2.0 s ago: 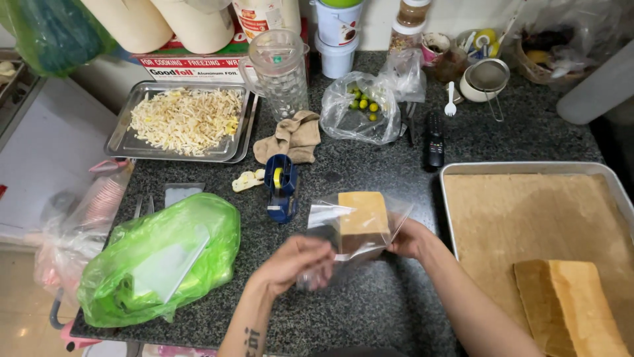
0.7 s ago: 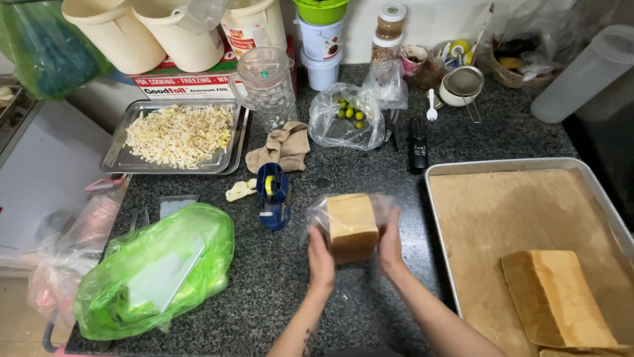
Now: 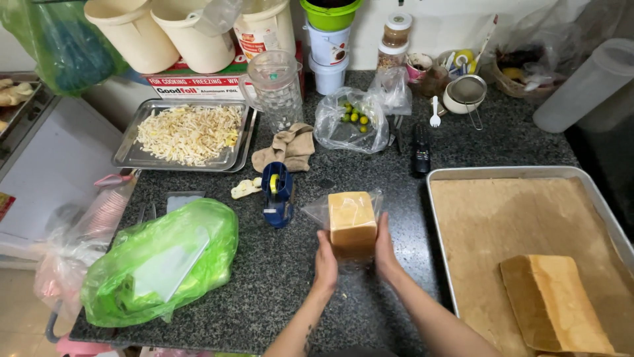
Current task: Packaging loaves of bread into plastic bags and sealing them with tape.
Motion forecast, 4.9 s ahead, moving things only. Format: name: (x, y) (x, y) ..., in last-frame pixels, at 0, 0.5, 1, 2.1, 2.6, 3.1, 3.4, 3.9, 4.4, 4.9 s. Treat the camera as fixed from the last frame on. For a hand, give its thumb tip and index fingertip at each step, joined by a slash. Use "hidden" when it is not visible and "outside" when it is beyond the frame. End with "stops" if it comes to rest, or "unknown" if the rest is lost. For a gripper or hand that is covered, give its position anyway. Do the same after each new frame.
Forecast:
golden bread loaf: (352, 224) (347, 226) (254, 296) (333, 205) stops
clear plastic bag: (349, 222) (344, 224) (246, 298) (314, 240) (335, 200) (334, 200) (333, 195) (334, 189) (332, 189) (337, 188)
left hand: (320, 233)/(332, 220) (316, 237)/(330, 226) (212, 335)/(229, 326) (275, 258)/(276, 253) (300, 179)/(298, 177) (323, 162)/(320, 163) (327, 163)/(309, 161) (306, 161)/(301, 158) (310, 171)/(302, 136) (331, 219)/(297, 192)
right hand: (388, 214)/(363, 212) (367, 220)/(349, 218) (268, 275)/(258, 282) (359, 219)/(360, 224) (380, 190)/(376, 185) (349, 194)/(357, 163) (359, 173)/(363, 169) (366, 166)/(365, 154) (363, 168)/(363, 152) (342, 215)/(376, 179)

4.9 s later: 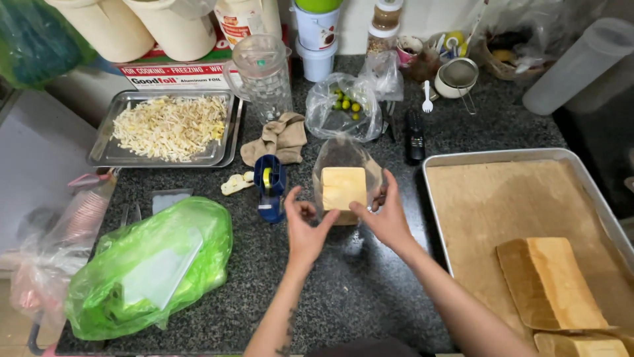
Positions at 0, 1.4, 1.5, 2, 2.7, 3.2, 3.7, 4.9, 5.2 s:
golden bread loaf: (344, 192) (346, 187) (347, 185) (346, 198) (346, 199) (343, 193) (326, 193) (314, 192) (313, 194)
clear plastic bag: (345, 180) (346, 175) (347, 174) (343, 194) (345, 199) (343, 193) (326, 191) (314, 190) (314, 192)
left hand: (340, 214)/(302, 186) (344, 222)/(350, 206) (341, 202)/(345, 194) (354, 165)/(353, 159) (342, 191)/(359, 172) (338, 215)/(351, 186) (304, 207)/(318, 187) (263, 211)/(269, 217) (264, 218)/(270, 221)
right hand: (350, 209)/(384, 170) (353, 209)/(351, 192) (353, 211)/(351, 192) (349, 210)/(349, 193) (349, 216)/(349, 190) (346, 211)/(362, 188) (327, 218)/(312, 174) (316, 218)/(307, 181) (317, 218)/(306, 181)

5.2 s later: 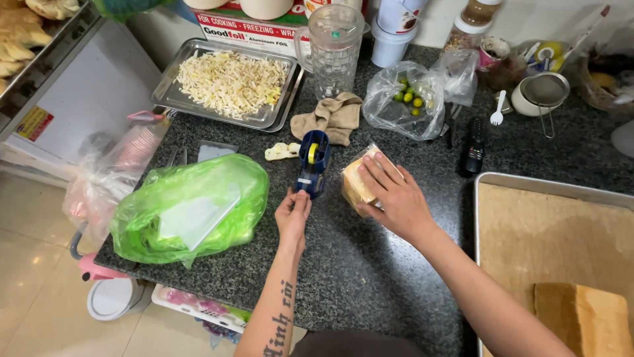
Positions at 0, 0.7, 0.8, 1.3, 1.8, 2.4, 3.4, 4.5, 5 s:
golden bread loaf: (365, 181) (366, 179) (368, 180) (369, 178) (368, 178) (366, 178) (390, 181) (514, 217) (521, 215)
clear plastic bag: (365, 179) (366, 177) (368, 177) (369, 176) (368, 176) (366, 176) (390, 181) (510, 218) (519, 215)
left hand: (302, 193)/(307, 197) (291, 199)/(279, 203) (302, 199)/(294, 201) (351, 178)/(352, 191) (354, 178)/(349, 192) (340, 188)/(345, 193) (368, 194)/(365, 176) (378, 226)/(377, 218) (401, 228)/(402, 219)
right hand: (360, 207)/(360, 167) (360, 208)/(363, 168) (361, 207)/(362, 168) (362, 206)/(361, 168) (361, 206)/(359, 169) (361, 206)/(356, 177) (378, 208)/(428, 173) (528, 202)/(521, 215) (538, 206)/(540, 196)

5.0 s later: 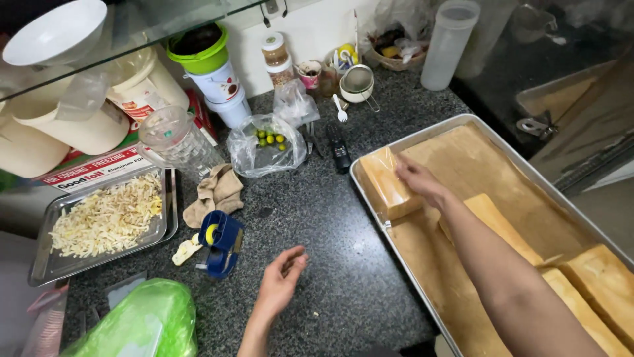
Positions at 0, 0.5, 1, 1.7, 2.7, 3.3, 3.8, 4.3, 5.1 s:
golden bread loaf: (497, 228) (497, 228) (496, 251) (307, 241) (288, 247) (306, 237) (297, 236) stops
green plastic bag: (137, 322) (137, 322) (137, 322) (137, 322) (137, 322) (137, 322) (137, 322) outside hidden
stack of clear plastic bags: (141, 339) (141, 339) (141, 339) (141, 339) (141, 339) (141, 339) (141, 339) outside outside
left hand: (301, 259)/(303, 248) (410, 225)/(408, 214) (489, 227)/(475, 214) (273, 248)/(259, 236) (256, 263)/(245, 251) (252, 275)/(244, 260) outside outside outside
right hand: (394, 169)/(394, 160) (581, 264)/(584, 259) (530, 262)/(509, 256) (328, 219)/(324, 218) (307, 231)/(317, 225) (322, 221)/(316, 231) (313, 184)/(316, 196) (290, 191)/(291, 200) (88, 335)/(75, 261)

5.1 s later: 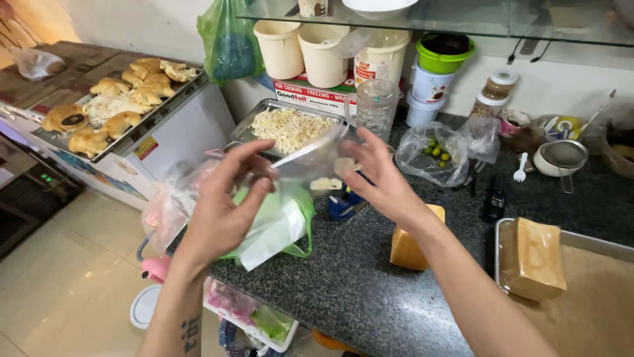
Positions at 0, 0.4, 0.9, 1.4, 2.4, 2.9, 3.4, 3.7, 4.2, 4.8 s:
clear plastic bag: (307, 164) (351, 220) (401, 193) (384, 198) (384, 221) (419, 218) (436, 217) (440, 236) (413, 272) (409, 246)
left hand: (268, 183)/(270, 145) (309, 224)/(314, 188) (342, 233)/(370, 213) (304, 182)/(306, 173) (345, 203)/(343, 202) (419, 141)/(410, 172) (405, 147)/(405, 178) (407, 192)/(415, 197) (396, 224)/(400, 228) (401, 208)/(404, 206)
right hand: (347, 173)/(359, 132) (357, 182)/(348, 162) (460, 160)/(475, 109) (479, 169)/(477, 141) (409, 190)/(416, 211) (471, 198)/(452, 209) (496, 199)/(487, 225) (513, 163)/(499, 179) (456, 236)/(453, 242) (450, 218)/(440, 221)

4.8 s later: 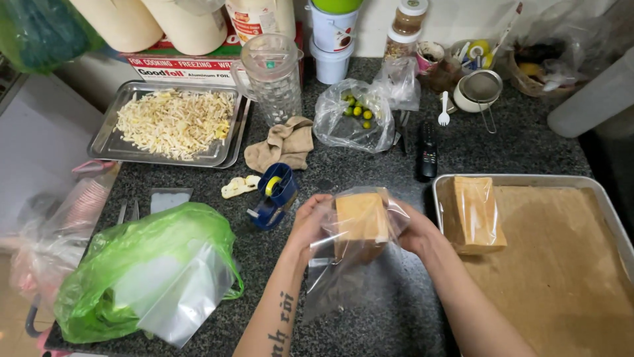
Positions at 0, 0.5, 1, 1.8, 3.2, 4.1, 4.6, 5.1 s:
clear plastic bag: (349, 243) (329, 239) (351, 232) (351, 202) (364, 192) (359, 217) (356, 220) (351, 220)
left hand: (330, 204)/(333, 199) (329, 219)/(335, 226) (327, 207)/(334, 228) (325, 228)/(328, 238) (316, 164)/(318, 171) (320, 228)/(337, 214) (324, 231)/(330, 216) (318, 232)/(333, 220)
right hand: (384, 197)/(375, 201) (377, 214)/(371, 220) (378, 211)/(372, 215) (408, 219)/(399, 196) (415, 190)/(407, 192) (399, 219)/(375, 206) (398, 217)/(381, 209) (382, 215)/(358, 212)

